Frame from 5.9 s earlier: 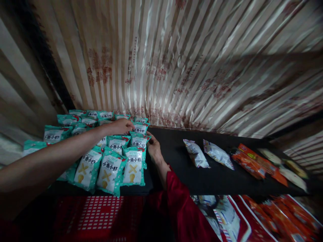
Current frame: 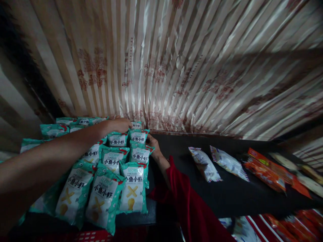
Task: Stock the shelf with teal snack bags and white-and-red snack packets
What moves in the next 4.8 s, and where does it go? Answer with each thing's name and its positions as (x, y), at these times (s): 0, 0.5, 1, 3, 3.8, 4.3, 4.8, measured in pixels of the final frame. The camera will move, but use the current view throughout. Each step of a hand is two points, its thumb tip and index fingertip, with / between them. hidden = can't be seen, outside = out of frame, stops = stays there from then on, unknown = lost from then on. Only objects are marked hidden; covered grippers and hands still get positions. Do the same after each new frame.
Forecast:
left hand: (127, 130)/(130, 132) (125, 132)/(131, 134) (136, 140)/(138, 135) (131, 219)/(142, 200) (102, 227)/(108, 203) (107, 217)/(109, 192) (110, 210)/(112, 186)

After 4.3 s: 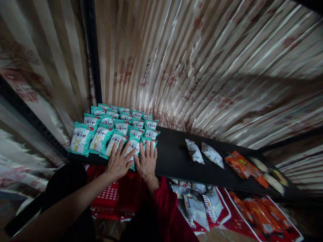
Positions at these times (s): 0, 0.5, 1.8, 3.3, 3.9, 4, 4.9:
left hand: (133, 162)/(136, 149) (135, 160)/(137, 148) (130, 158)/(132, 146) (130, 157)/(134, 146) stops

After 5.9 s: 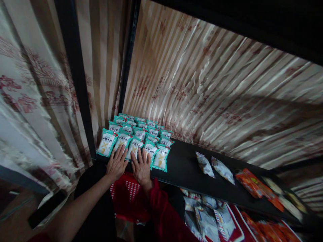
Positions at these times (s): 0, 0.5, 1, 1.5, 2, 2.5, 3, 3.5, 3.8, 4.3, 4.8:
left hand: (126, 160)/(128, 149) (126, 160)/(129, 150) (119, 153)/(118, 142) (123, 152)/(120, 141) (122, 152)/(118, 141) (122, 152)/(118, 141) (122, 154)/(119, 144) (125, 154)/(123, 144) (126, 154)/(126, 144) (126, 153)/(126, 144) (134, 158)/(136, 148)

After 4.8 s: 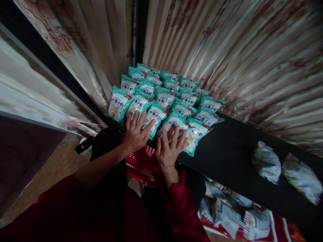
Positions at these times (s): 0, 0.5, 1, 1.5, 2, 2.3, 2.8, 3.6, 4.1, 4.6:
left hand: (149, 131)/(153, 119) (155, 134)/(160, 122) (167, 141)/(176, 131) (171, 140)/(180, 128) (173, 141)/(183, 130) (174, 141)/(183, 130) (167, 142)/(175, 131) (171, 140)/(183, 130) (171, 139)/(180, 129) (162, 129)/(169, 116)
right hand: (159, 140)/(162, 128) (162, 140)/(166, 128) (168, 141)/(176, 130) (180, 142)/(193, 133) (180, 142)/(198, 134) (178, 141)/(194, 132) (179, 142)/(195, 133) (184, 142)/(198, 133) (186, 143)/(203, 136) (177, 140)/(196, 133)

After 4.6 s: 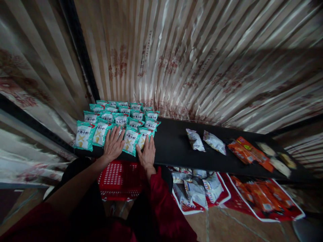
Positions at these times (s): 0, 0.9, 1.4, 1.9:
left hand: (124, 141)/(125, 130) (133, 148)/(137, 138) (141, 151)/(146, 143) (140, 152)/(146, 143)
right hand: (137, 145)/(147, 136) (137, 146)/(147, 136) (150, 144)/(151, 136) (153, 135)/(154, 128)

